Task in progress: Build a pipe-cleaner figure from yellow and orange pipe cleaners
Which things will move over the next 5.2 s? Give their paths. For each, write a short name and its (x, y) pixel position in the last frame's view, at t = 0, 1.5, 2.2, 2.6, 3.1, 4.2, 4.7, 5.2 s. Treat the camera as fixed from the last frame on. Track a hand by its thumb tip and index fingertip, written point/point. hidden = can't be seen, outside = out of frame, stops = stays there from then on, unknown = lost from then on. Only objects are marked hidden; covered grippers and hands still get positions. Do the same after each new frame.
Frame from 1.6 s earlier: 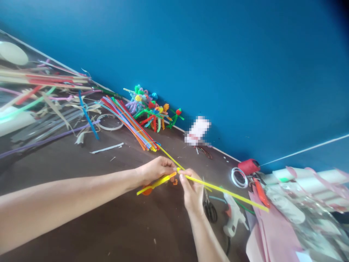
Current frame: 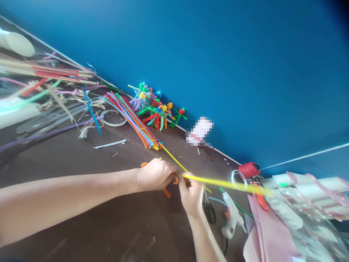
left hand: (172, 176)/(171, 178) (181, 169)/(179, 173) (172, 173)/(173, 177) (182, 169)/(178, 172) (183, 172)/(178, 174) (176, 170)/(178, 172) (180, 169)/(180, 171) (177, 177)/(178, 178)
right hand: (180, 176)/(178, 181) (183, 173)/(182, 172) (177, 176)/(174, 176) (183, 178)/(178, 172) (181, 176)/(181, 177) (181, 176)/(175, 172) (182, 173)/(180, 172) (182, 171)/(180, 178)

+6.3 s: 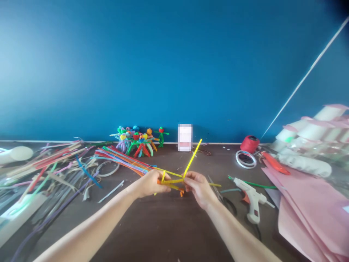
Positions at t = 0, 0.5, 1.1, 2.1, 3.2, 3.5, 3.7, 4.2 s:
yellow and orange pipe-cleaner figure: (172, 183) (169, 205) (170, 204) (165, 212) (171, 201) (171, 200) (171, 199) (170, 213)
left hand: (173, 187)/(171, 183) (176, 197)/(183, 198) (181, 191)/(181, 195) (176, 204)/(176, 207) (176, 192)/(177, 187) (176, 189)/(177, 187) (176, 189)/(176, 188) (179, 204)/(180, 206)
right hand: (184, 179)/(184, 179) (182, 184)/(182, 185) (183, 186)/(180, 185) (179, 196)/(181, 196) (182, 183)/(184, 184) (185, 180)/(185, 182) (185, 180)/(186, 181) (175, 187)/(177, 187)

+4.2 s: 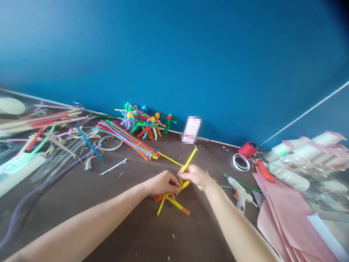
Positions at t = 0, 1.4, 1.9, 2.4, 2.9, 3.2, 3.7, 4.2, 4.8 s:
yellow and orange pipe-cleaner figure: (170, 196) (169, 198) (171, 185) (170, 183) (172, 185) (172, 185) (169, 188) (179, 177) (175, 185)
left hand: (180, 191)/(180, 192) (179, 193)/(178, 194) (178, 176)/(177, 179) (176, 175)/(179, 172) (181, 178)/(182, 175) (180, 179)/(183, 176) (177, 182)/(182, 176) (177, 187)/(184, 172) (177, 182)/(182, 182)
right hand: (178, 176)/(179, 175) (179, 181)/(177, 181) (185, 185)/(182, 180) (197, 184)/(195, 181) (185, 182)/(184, 180) (182, 180)/(180, 180) (179, 178)/(180, 183) (187, 171)/(189, 176) (183, 180)/(184, 182)

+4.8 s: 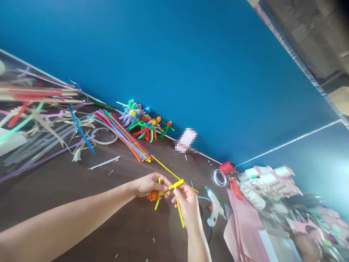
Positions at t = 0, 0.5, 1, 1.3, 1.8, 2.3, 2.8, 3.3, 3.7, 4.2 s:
yellow and orange pipe-cleaner figure: (166, 191) (162, 195) (158, 207) (158, 207) (161, 195) (161, 197) (157, 209) (158, 199) (160, 200) (159, 208)
left hand: (170, 189)/(172, 189) (167, 193)/(171, 191) (164, 207)/(167, 209) (169, 207)/(167, 208) (172, 190)/(170, 192) (171, 192)/(170, 195) (167, 210)/(166, 215) (171, 195)/(168, 198) (170, 196)/(168, 199) (167, 208)/(167, 211)
right hand: (174, 188)/(174, 189) (174, 196)/(171, 195) (170, 205)/(168, 206) (175, 200)/(175, 203) (177, 191)/(173, 192) (175, 194)/(172, 196) (173, 203)/(170, 205) (175, 195)/(173, 198) (176, 199)/(173, 203) (170, 202)/(171, 205)

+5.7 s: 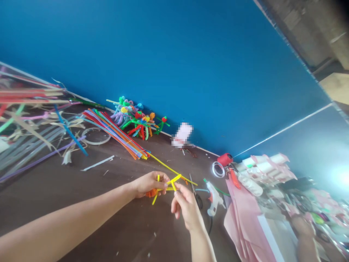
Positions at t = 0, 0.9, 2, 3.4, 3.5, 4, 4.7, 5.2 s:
yellow and orange pipe-cleaner figure: (164, 188) (161, 201) (161, 190) (161, 194) (161, 195) (159, 203) (159, 192) (159, 203)
left hand: (169, 187)/(168, 184) (167, 201)/(167, 203) (167, 184)/(167, 186) (167, 189)/(166, 193) (166, 192)/(167, 196) (167, 200)/(166, 205) (168, 186)/(166, 190) (165, 201)/(165, 206)
right hand: (175, 191)/(171, 184) (175, 191)/(175, 194) (175, 186)/(172, 189) (174, 190)/(171, 192) (172, 192)/(171, 193) (168, 193)/(168, 193) (174, 191)/(169, 192) (168, 196)/(169, 195)

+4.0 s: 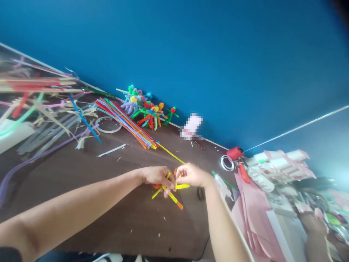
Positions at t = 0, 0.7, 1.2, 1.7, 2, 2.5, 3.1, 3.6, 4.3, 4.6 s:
yellow and orange pipe-cleaner figure: (168, 190) (169, 180) (168, 190) (166, 184) (168, 181) (170, 184) (174, 183) (174, 183) (177, 177) (178, 177)
left hand: (176, 188)/(175, 192) (178, 175)/(175, 178) (175, 189)/(175, 194) (179, 182)/(174, 185) (178, 175)/(174, 179) (177, 181)/(175, 184) (179, 183)/(178, 186) (179, 184)/(176, 187) (179, 178)/(180, 179) (180, 178)/(178, 179)
right hand: (177, 182)/(177, 182) (184, 180)/(178, 181) (177, 184)/(178, 184) (179, 178)/(179, 184) (181, 180)/(177, 182) (177, 179)/(177, 182) (183, 184)/(181, 185) (180, 181)/(179, 180) (183, 176)/(183, 176) (183, 175)/(185, 174)

